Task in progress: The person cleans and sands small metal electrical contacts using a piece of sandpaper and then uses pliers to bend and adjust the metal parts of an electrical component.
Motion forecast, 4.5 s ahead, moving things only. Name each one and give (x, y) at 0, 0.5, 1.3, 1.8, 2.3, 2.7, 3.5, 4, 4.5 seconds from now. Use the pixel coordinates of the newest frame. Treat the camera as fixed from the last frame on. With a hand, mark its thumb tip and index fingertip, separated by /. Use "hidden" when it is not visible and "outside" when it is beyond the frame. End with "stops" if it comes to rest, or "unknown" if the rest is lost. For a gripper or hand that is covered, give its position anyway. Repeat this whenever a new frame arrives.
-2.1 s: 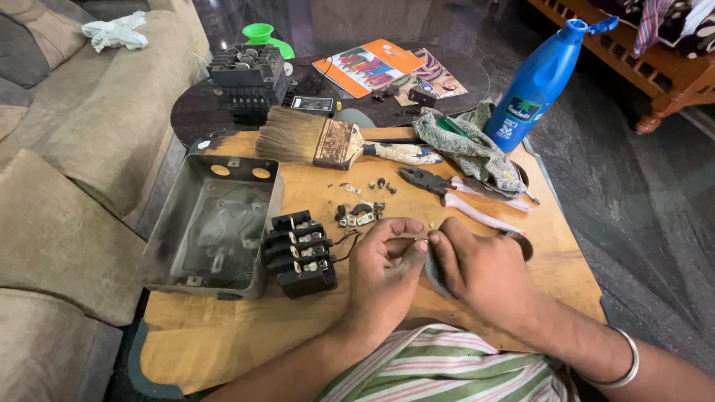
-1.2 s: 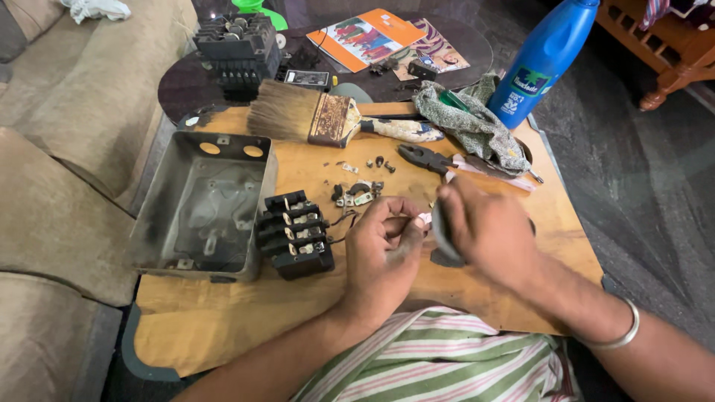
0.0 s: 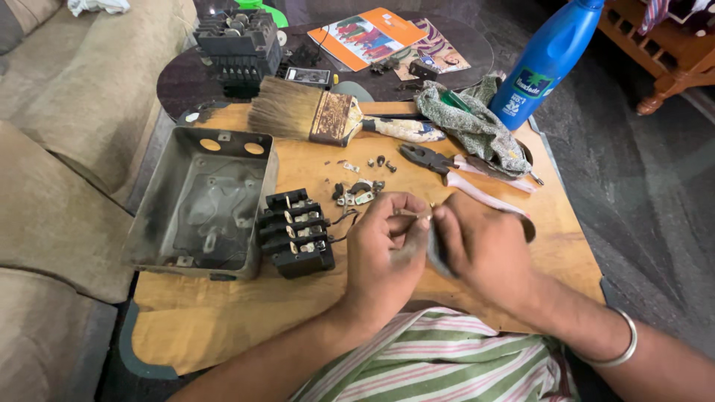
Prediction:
small flat metal contact strip: (421, 216) (424, 215) (425, 209) (434, 205) (431, 204) (443, 212) (425, 206) (419, 198) (418, 195)
large gray abrasive disc piece: (437, 248) (437, 248) (438, 239) (483, 219) (444, 252) (456, 255) (443, 223) (433, 236) (433, 230)
left hand: (427, 220)/(423, 209) (425, 219)/(423, 208) (425, 215)/(424, 200) (432, 212)/(432, 197) (426, 214)/(429, 211) (444, 219)/(444, 229) (427, 210)/(429, 197) (429, 204)/(425, 185) (423, 200)/(420, 184)
right hand: (440, 214)/(452, 218) (439, 211)/(453, 217) (442, 204)/(451, 210) (485, 172)/(482, 190) (441, 216)/(439, 210) (453, 224)/(449, 215) (456, 203)/(468, 195) (446, 210)/(455, 212) (446, 206)/(464, 207)

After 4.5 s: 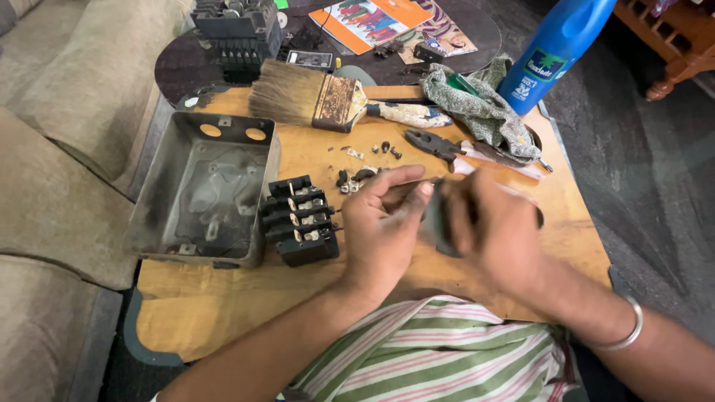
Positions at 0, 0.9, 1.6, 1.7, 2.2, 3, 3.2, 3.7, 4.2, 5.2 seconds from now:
small flat metal contact strip: (422, 183) (433, 186) (434, 193) (431, 190) (430, 191) (434, 188) (434, 193) (426, 189) (429, 192) (437, 201)
large gray abrasive disc piece: (437, 219) (451, 204) (454, 207) (433, 232) (443, 221) (445, 223) (450, 212) (432, 228) (445, 215) (457, 208)
right hand: (451, 194)/(470, 195) (468, 174)/(484, 178) (467, 172)/(479, 180) (445, 201)/(459, 202) (456, 193)/(466, 191) (462, 196)/(469, 194) (463, 181)/(477, 190) (443, 202)/(458, 200) (455, 185)/(468, 185) (471, 179)/(482, 183)

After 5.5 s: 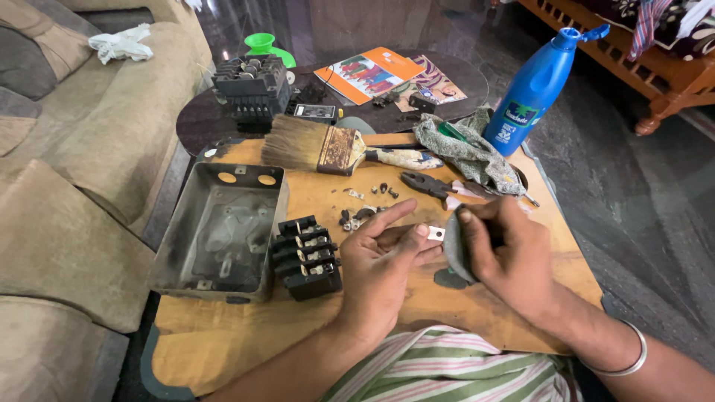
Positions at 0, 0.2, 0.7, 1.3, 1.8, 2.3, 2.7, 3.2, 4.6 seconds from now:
large gray abrasive disc piece: (456, 247) (444, 251) (446, 252) (454, 247) (449, 248) (448, 248) (439, 262) (447, 246) (443, 246)
right hand: (466, 218)/(477, 219) (452, 223)/(467, 222) (454, 226)/(469, 225) (462, 218)/(472, 221) (460, 220)/(474, 227) (457, 221)/(473, 223) (449, 236)/(461, 233) (456, 218)/(469, 222) (453, 220)/(472, 222)

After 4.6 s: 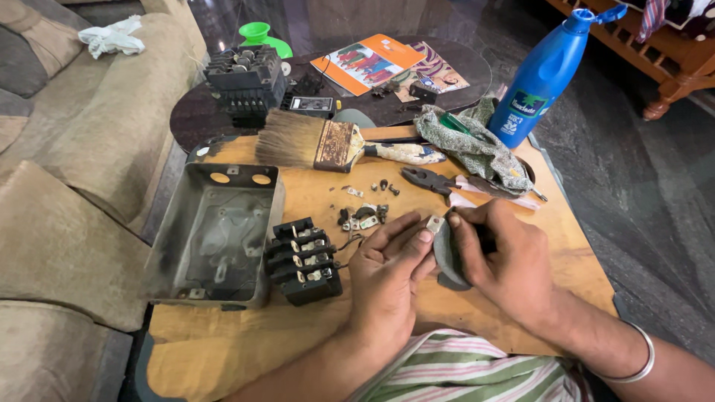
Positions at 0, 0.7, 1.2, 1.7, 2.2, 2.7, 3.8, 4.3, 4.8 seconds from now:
small flat metal contact strip: (433, 226) (437, 233) (434, 231) (432, 234) (428, 232) (416, 226) (332, 172) (319, 156) (314, 148)
wide worn paintbrush: (336, 146) (336, 146) (336, 146) (336, 146) (336, 146) (336, 146) (447, 113) (451, 121) (427, 184)
left hand: (422, 235)/(419, 214) (431, 243)/(426, 224) (426, 238)/(422, 219) (422, 240)/(420, 225) (419, 241)/(402, 201) (408, 237)/(376, 181) (324, 181)/(269, 116) (319, 169)/(260, 90) (316, 161)/(229, 71)
right hand: (456, 223)/(476, 225) (462, 220)/(475, 221) (455, 238)/(467, 234) (451, 244)/(459, 239) (446, 229)/(450, 219) (415, 165)/(417, 151) (499, 148)/(507, 159) (502, 161)/(499, 161) (507, 203)/(501, 179)

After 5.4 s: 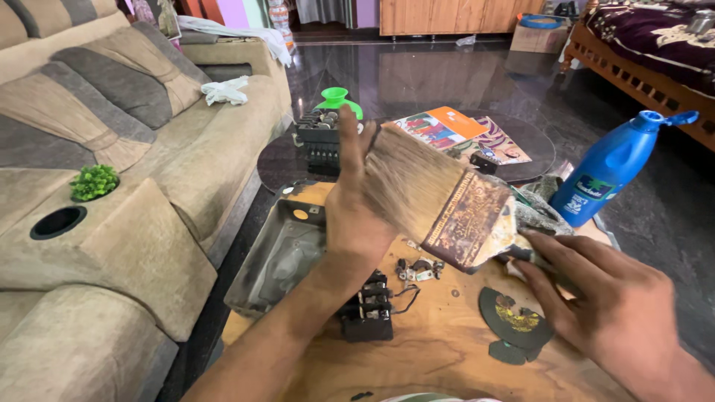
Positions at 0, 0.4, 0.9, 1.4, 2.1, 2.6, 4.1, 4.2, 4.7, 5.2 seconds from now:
small flat metal contact strip: (407, 188) (405, 181) (408, 188) (428, 210) (439, 223) (476, 265) (499, 286) (497, 287) (498, 294) (492, 297)
large gray abrasive disc piece: (513, 319) (513, 319) (513, 319) (513, 319) (513, 319) (513, 319) (513, 319) (514, 315) (524, 305) (515, 293)
wide worn paintbrush: (469, 220) (524, 173) (523, 190) (509, 206) (428, 202) stops
left hand: (418, 186)/(337, 106) (403, 186)/(381, 133) (397, 192)/(330, 120) (422, 213)/(374, 133) (426, 232)/(391, 175) (473, 297)/(483, 296) (489, 296)/(491, 293) (488, 295)/(491, 296) (490, 300)/(491, 298) (485, 302)/(488, 305)
right hand: (525, 270)/(537, 241) (578, 225)/(581, 201) (577, 239)/(590, 225) (549, 253)/(558, 224) (466, 224)/(462, 202) (497, 262)/(485, 278) (526, 321)/(519, 268) (521, 329)/(514, 271) (528, 303)/(530, 300) (524, 290)/(519, 264)

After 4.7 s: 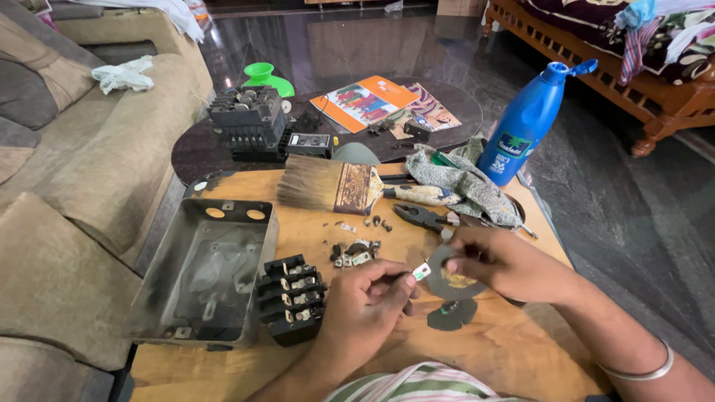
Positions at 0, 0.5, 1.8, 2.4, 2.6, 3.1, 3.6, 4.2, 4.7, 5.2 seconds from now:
large gray abrasive disc piece: (449, 276) (432, 269) (438, 275) (429, 294) (433, 295) (431, 297) (436, 310) (432, 315) (428, 317) (430, 305)
right hand: (453, 274)/(454, 270) (444, 264)/(438, 238) (454, 265)/(449, 230) (451, 275)/(445, 239) (456, 268)/(450, 232) (457, 264)/(451, 228) (459, 267)/(451, 233) (448, 292)/(464, 287) (447, 293)/(463, 287) (452, 284)/(466, 281)

